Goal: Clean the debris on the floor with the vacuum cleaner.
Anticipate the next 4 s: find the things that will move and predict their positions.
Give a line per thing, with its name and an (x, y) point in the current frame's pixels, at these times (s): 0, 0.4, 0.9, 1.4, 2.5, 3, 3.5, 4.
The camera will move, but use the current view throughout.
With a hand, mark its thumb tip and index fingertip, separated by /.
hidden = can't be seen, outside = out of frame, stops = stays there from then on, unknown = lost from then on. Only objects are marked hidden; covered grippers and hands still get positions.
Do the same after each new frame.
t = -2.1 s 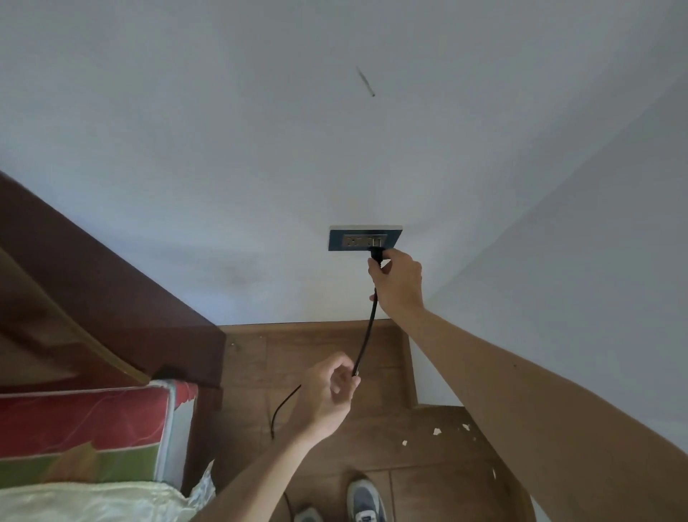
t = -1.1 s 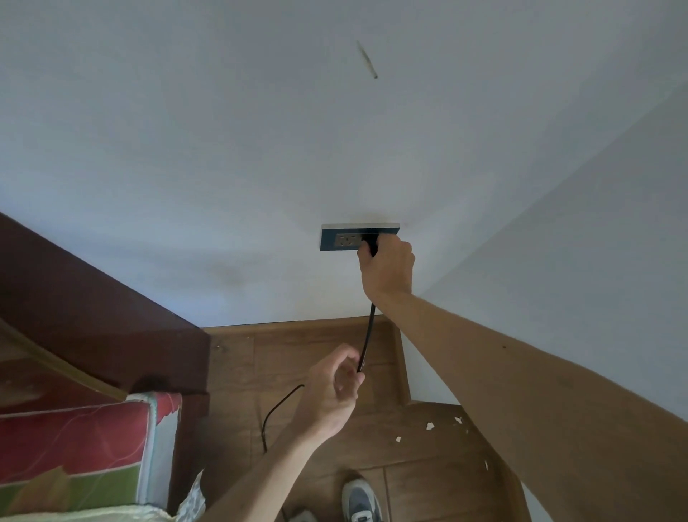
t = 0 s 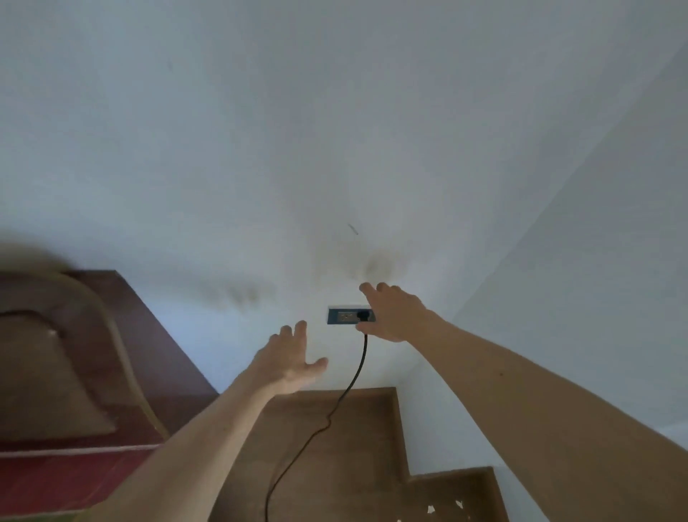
left hand: (329, 354)/(307, 321) (261, 258)/(226, 203) outside unknown
right hand: (355, 323)/(364, 291) (350, 261)/(350, 204) (233, 179)/(216, 68) unknown

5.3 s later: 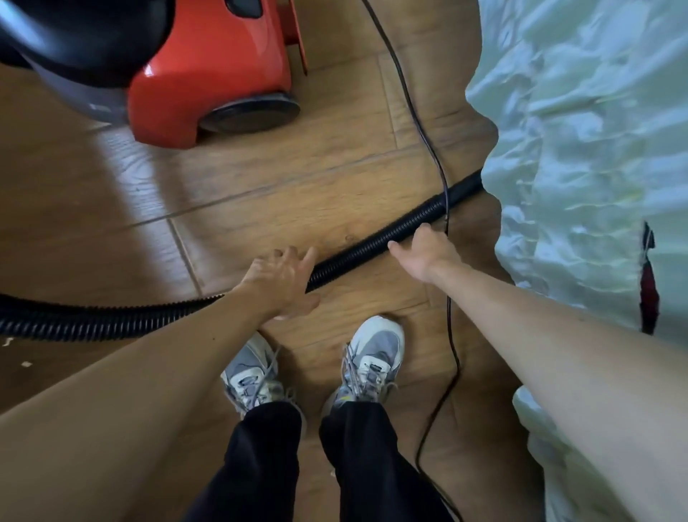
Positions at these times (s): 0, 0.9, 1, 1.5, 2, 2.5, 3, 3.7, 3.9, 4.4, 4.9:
black ribbed vacuum hose with nozzle: (355, 256) (252, 321) (232, 336) (148, 323) outside outside outside outside outside outside outside
left hand: (320, 293)/(313, 249) (166, 370)/(212, 326) (137, 396)/(183, 347) (52, 463)/(111, 340) (18, 476)/outside outside outside outside outside outside outside
right hand: (391, 239)/(418, 238) (289, 283)/(295, 291) (269, 289)/(272, 299) (105, 247)/(160, 191) outside unknown

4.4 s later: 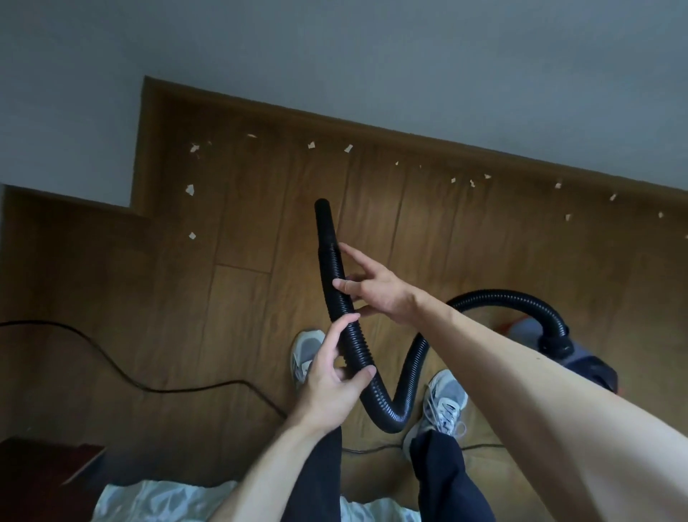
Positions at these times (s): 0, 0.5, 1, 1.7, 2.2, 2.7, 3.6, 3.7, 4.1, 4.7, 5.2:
black ribbed vacuum hose with nozzle: (341, 309) (473, 319) (506, 346) (507, 353) (462, 345) (352, 324) (191, 297) (193, 296) (196, 291) (188, 297) (188, 276)
left hand: (375, 369)/(364, 314) (491, 380)/(501, 334) (511, 400)/(525, 365) (511, 412)/(526, 379) (476, 407)/(484, 359) (384, 380)/(373, 329) (229, 328)/(196, 302) (229, 329)/(197, 302) (223, 323)/(198, 295) (216, 320)/(188, 297) (207, 302)/(185, 279)
right hand: (335, 284)/(338, 245) (520, 382)/(522, 386) (624, 429)/(615, 431) (618, 417)/(584, 410) (507, 361)/(506, 343) (357, 311)/(349, 282) (184, 285)/(169, 269) (185, 286)/(172, 271) (184, 287)/(176, 268) (180, 297)/(175, 279) (183, 267)/(176, 252)

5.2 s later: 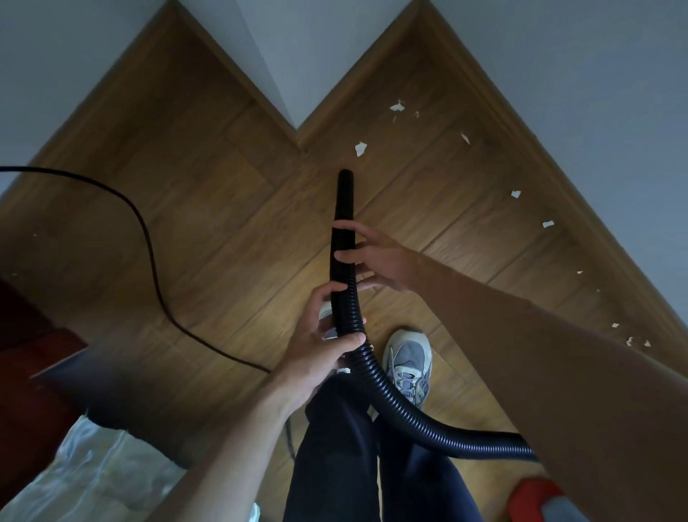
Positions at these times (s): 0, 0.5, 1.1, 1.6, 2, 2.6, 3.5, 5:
black ribbed vacuum hose with nozzle: (344, 280) (358, 249) (383, 218) (385, 205) (412, 209) (439, 225) (475, 270) (538, 336)
left hand: (365, 341)/(353, 292) (386, 316)/(369, 256) (401, 285)/(395, 222) (404, 271)/(398, 209) (422, 281)/(422, 212) (445, 295)/(454, 231) (472, 340)/(494, 286) (519, 397)/(555, 357)
right hand: (338, 258)/(332, 228) (348, 227)/(346, 196) (372, 198)/(373, 168) (373, 185)/(379, 154) (404, 190)/(413, 160) (433, 203)/(444, 172) (475, 249)/(486, 222) (544, 317)/(560, 296)

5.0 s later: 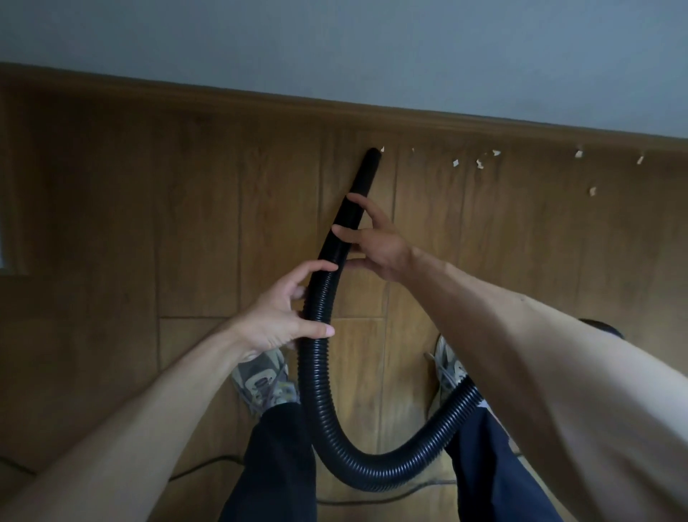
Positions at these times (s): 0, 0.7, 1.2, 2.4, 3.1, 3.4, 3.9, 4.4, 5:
black ribbed vacuum hose with nozzle: (331, 258) (381, 253) (418, 249) (493, 232) (550, 224) (564, 224) (572, 233) (591, 246) (567, 219)
left hand: (335, 335)/(343, 269) (387, 324)/(397, 263) (424, 317)/(438, 259) (501, 292)/(520, 242) (554, 280)/(578, 236) (565, 277)/(591, 235) (571, 282)/(600, 244) (587, 293)/(617, 260) (567, 270)/(593, 229)
right hand: (333, 233)/(344, 199) (379, 229)/(385, 195) (415, 226)/(422, 196) (485, 209)/(490, 182) (545, 203)/(550, 177) (557, 204)/(562, 177) (568, 213)/(573, 189) (584, 227)/(593, 206) (562, 197)/(568, 175)

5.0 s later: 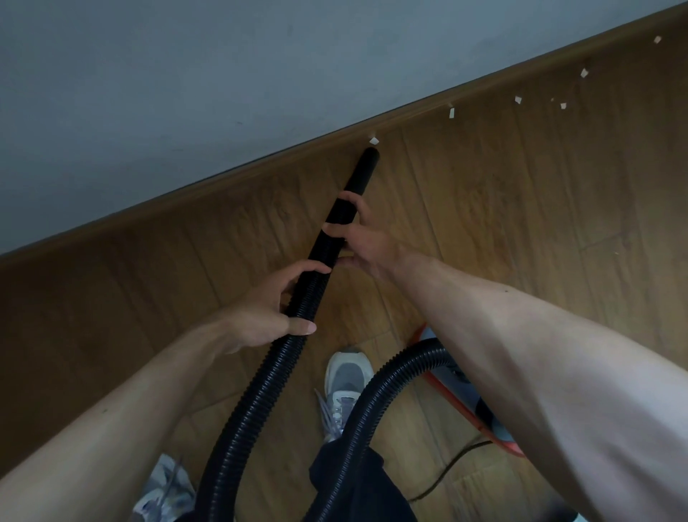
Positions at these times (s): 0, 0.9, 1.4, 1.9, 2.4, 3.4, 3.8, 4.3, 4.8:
black ribbed vacuum hose with nozzle: (323, 258) (346, 210) (306, 228) (317, 212) (336, 237) (375, 254) (368, 258) (377, 250) (379, 256)
left hand: (319, 327)/(334, 270) (343, 271)/(363, 217) (299, 293)/(319, 236) (311, 272)/(330, 217) (346, 302)/(353, 242) (393, 324)/(397, 261) (388, 325)/(388, 267) (398, 314)/(398, 257) (399, 321)/(400, 265)
right hand: (321, 230)/(333, 196) (351, 183)/(366, 155) (309, 202)/(329, 173) (320, 185)/(339, 156) (331, 210)/(339, 176) (362, 225)/(364, 187) (354, 230)/(352, 191) (366, 223)/(365, 185) (369, 229)/(368, 190)

